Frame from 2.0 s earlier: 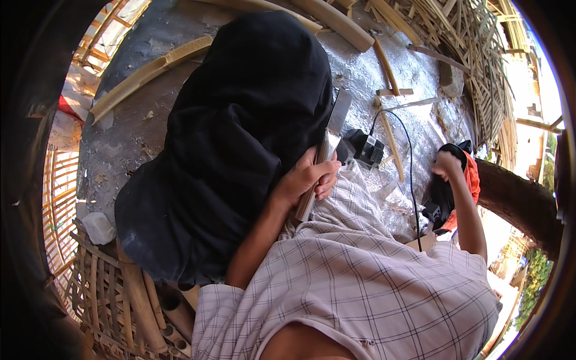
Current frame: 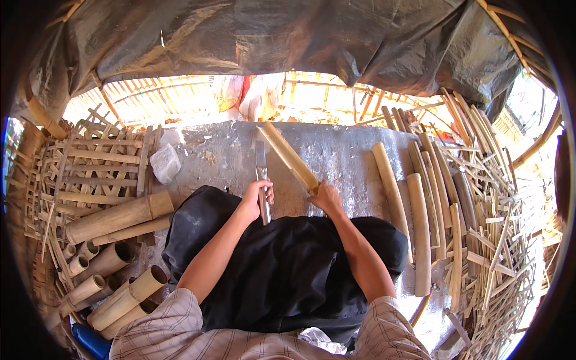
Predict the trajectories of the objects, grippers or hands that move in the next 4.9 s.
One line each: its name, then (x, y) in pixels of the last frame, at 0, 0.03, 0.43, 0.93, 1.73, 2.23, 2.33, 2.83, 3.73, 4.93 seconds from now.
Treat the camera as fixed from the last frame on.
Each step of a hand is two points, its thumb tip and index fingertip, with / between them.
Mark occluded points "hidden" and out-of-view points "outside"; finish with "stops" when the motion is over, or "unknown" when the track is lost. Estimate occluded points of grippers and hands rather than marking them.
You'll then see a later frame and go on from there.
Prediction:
metal-handled knife: (262, 178) (261, 179) (269, 186) (268, 190) (263, 187) (261, 163) (260, 182) (265, 163) (264, 186) (254, 157)
split half-round bamboo piece: (290, 157) (288, 157) (289, 162) (288, 161) (283, 170) stops
left hand: (271, 183)/(269, 184) (270, 183)/(268, 185) (277, 195)/(273, 197) (276, 196)/(273, 198) (266, 193)/(259, 192) (269, 182)/(263, 182) (263, 191)/(256, 191) (272, 180)/(268, 179) (266, 195)/(258, 197) (268, 174)/(260, 170)

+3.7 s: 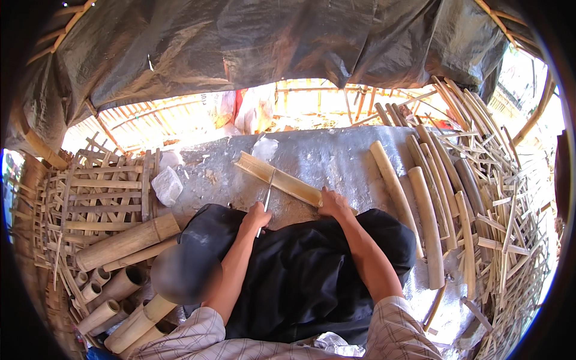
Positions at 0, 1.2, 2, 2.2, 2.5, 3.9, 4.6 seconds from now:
metal-handled knife: (267, 198) (253, 170) (265, 180) (267, 189) (265, 181) (260, 168) (264, 173)
split half-round bamboo piece: (284, 181) (283, 180) (282, 179) (282, 177) (280, 164) (285, 178) (283, 166)
left hand: (270, 207)/(262, 209) (269, 185)/(261, 183) (274, 197)/(269, 200) (275, 204)/(270, 207) (276, 196)/(270, 198) (271, 190)/(266, 190) (272, 192)/(267, 192)

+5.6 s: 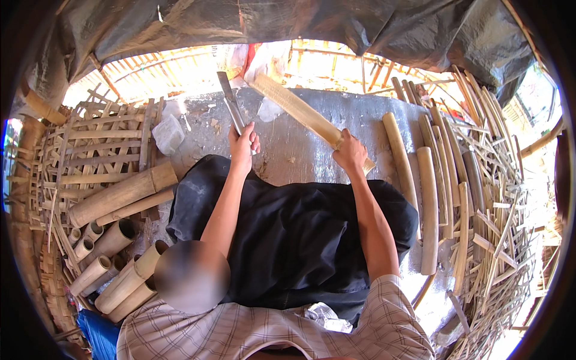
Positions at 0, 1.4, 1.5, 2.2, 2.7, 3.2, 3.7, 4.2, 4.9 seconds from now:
metal-handled knife: (234, 110) (301, 55) (318, 57) (343, 60) (341, 65) (339, 69) (293, 79) (276, 63) (287, 52)
split half-round bamboo piece: (304, 114) (338, 116) (350, 115) (354, 114) (362, 113) (362, 110) (345, 109) (343, 110) (345, 102)
left hand: (254, 124)/(250, 127) (293, 113)/(282, 123) (309, 116)/(297, 124) (334, 121)/(326, 122) (335, 126)/(322, 127) (334, 126)/(320, 114) (278, 139)/(265, 143) (235, 120)/(217, 113) (214, 96)/(217, 79)
right hand: (340, 150)/(343, 136) (363, 123)/(365, 93) (366, 114)/(372, 86) (344, 107)/(365, 107) (354, 105)/(373, 106) (355, 105)/(370, 105) (335, 109)/(352, 106) (334, 111)/(352, 103) (337, 109)/(354, 96)

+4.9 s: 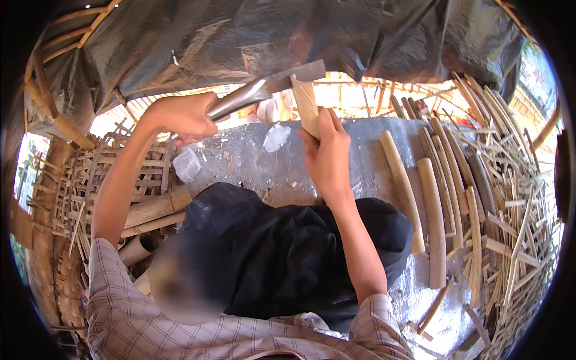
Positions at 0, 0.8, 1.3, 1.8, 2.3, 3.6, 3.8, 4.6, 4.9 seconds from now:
metal-handled knife: (259, 92) (293, 99) (284, 119) (231, 102) (215, 116) (231, 145) (232, 139) (248, 157) (257, 155)
split half-round bamboo piece: (310, 124) (343, 141) (329, 146) (256, 123) (243, 130) (256, 148) (256, 136) (284, 116) (279, 144)
thick round bamboo pole: (403, 187) (403, 187) (403, 187) (372, 206) (298, 154) (257, 128) (268, 117) (253, 143) (298, 105)
left hand: (207, 131)/(211, 118) (253, 146)/(245, 137) (268, 162)/(274, 154) (236, 115)/(239, 117) (206, 125)/(229, 123) (230, 160)/(236, 157) (233, 158)/(236, 157) (251, 176)/(253, 172) (255, 178)/(256, 174)
right hand: (305, 131)/(316, 117) (410, 201)/(420, 189) (412, 217)/(421, 212) (409, 216)/(419, 213) (415, 188)/(423, 171) (340, 201)/(352, 161) (343, 201)/(359, 162) (331, 206)/(342, 174) (331, 200)/(349, 162)

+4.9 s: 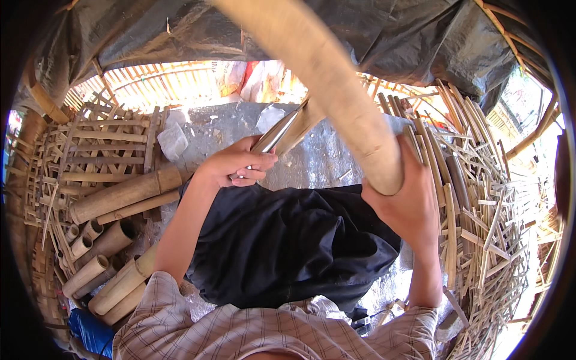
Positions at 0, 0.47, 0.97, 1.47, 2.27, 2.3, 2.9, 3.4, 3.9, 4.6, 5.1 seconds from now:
metal-handled knife: (277, 133) (272, 130) (255, 133) (247, 138) (253, 132) (252, 132) (250, 149) (254, 148) (247, 144) (261, 137) (252, 142)
split half-round bamboo piece: (302, 124) (300, 122) (295, 94) (284, 92) (283, 111) (283, 105) (292, 104) (288, 93) (282, 90) (302, 78) (285, 74)
thick round bamboo pole: (337, 90) (313, 110) (297, 126) (292, 139) (301, 95) (316, 81) (288, 139) (286, 147) (348, 91) (308, 114) (285, 141)
left hand: (276, 156)/(273, 152) (274, 154)/(270, 151) (257, 158)/(253, 152) (253, 159)/(249, 153) (244, 163)/(238, 152) (244, 162)/(238, 152) (244, 171)/(241, 164) (246, 168)/(243, 162) (240, 166)/(237, 157) (250, 159)/(247, 157) (246, 158)/(244, 159)
right hand: (366, 182)/(383, 150) (366, 186)/(377, 157) (343, 192)/(356, 166) (335, 197)/(345, 169) (356, 171)/(365, 142) (364, 162)/(375, 130) (330, 189)/(339, 165) (311, 189)/(322, 168) (335, 136)/(352, 112) (333, 156)/(346, 139) (308, 182)/(317, 166)

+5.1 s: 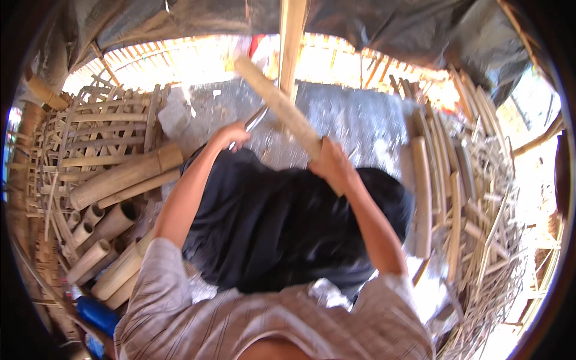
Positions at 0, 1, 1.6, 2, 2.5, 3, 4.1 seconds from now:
metal-handled knife: (256, 119) (255, 121) (247, 115) (242, 96) (250, 95) (258, 103) (274, 121)
split half-round bamboo piece: (291, 49) (312, 72) (266, 59) (203, 44) (191, 95) (200, 92) (290, 74)
thick round bamboo pole: (290, 119) (302, 127) (351, 96) (348, 108) (299, 127) (307, 129) (307, 129)
left hand: (248, 135)/(247, 136) (242, 140)/(236, 142) (245, 138)/(241, 135) (247, 120)/(241, 118) (260, 114)/(251, 114) (267, 120)/(258, 118) (268, 135)/(258, 136)
right hand: (313, 162)/(323, 146) (316, 162)/(326, 152) (333, 151)/(345, 141) (334, 153)/(342, 147) (315, 161)/(322, 150) (320, 142)/(329, 125) (306, 135)/(313, 126)

